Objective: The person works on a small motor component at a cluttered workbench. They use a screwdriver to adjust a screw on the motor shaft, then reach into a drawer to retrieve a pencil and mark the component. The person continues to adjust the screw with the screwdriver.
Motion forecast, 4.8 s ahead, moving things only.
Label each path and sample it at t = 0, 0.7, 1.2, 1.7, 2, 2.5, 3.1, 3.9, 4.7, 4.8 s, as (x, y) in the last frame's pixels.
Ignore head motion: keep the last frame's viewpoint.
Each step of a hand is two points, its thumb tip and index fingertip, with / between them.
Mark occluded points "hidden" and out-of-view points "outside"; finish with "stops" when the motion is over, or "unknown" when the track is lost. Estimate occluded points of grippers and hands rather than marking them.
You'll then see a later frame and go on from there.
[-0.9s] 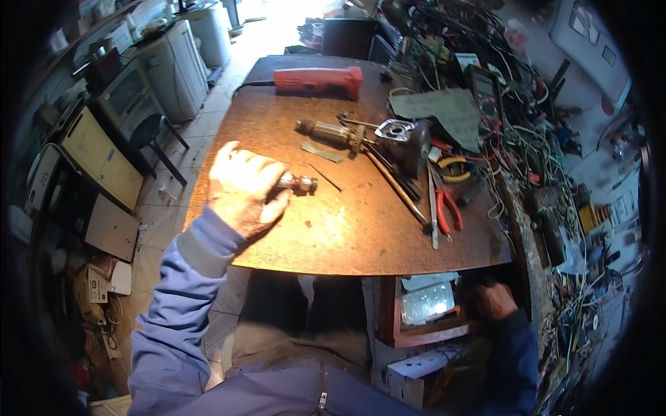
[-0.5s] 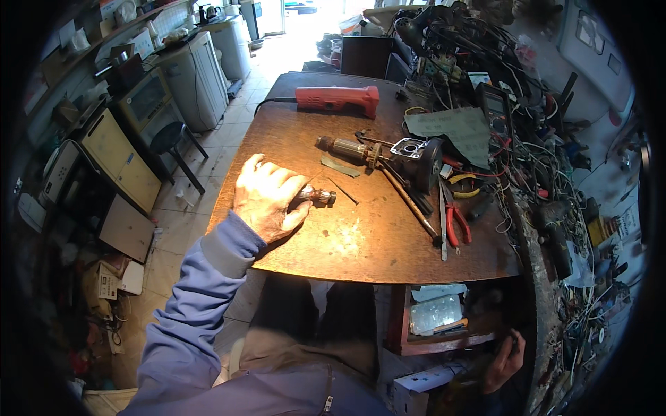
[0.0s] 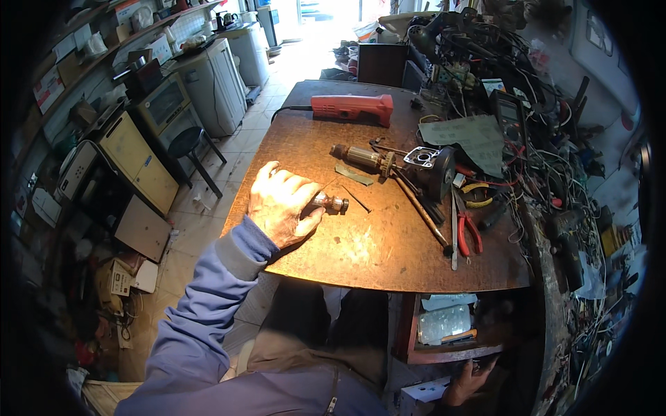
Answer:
motor armature with end bracket: (317, 199) (319, 199) (327, 200) (328, 200) (313, 186) (307, 190) stops
yellow pencil-like tool: hidden hidden hidden (374, 164) (382, 205) (380, 191) (366, 210) (362, 214) (358, 227) (358, 227)
left hand: (318, 210)/(316, 191) (320, 211)/(318, 191) (320, 210)/(321, 190) (316, 199)/(327, 184) (312, 200)/(323, 188) (307, 201)/(308, 180) (309, 204)/(314, 184) stops
right hand: (474, 359)/(496, 350) (478, 295)/(495, 286) (480, 294)/(483, 289) (382, 176)/(379, 164) (375, 171)/(362, 163) (354, 187)/(337, 191) (337, 216)/(329, 207) (332, 220)/(324, 208) (333, 227)/(321, 213) (334, 228)/(321, 214)

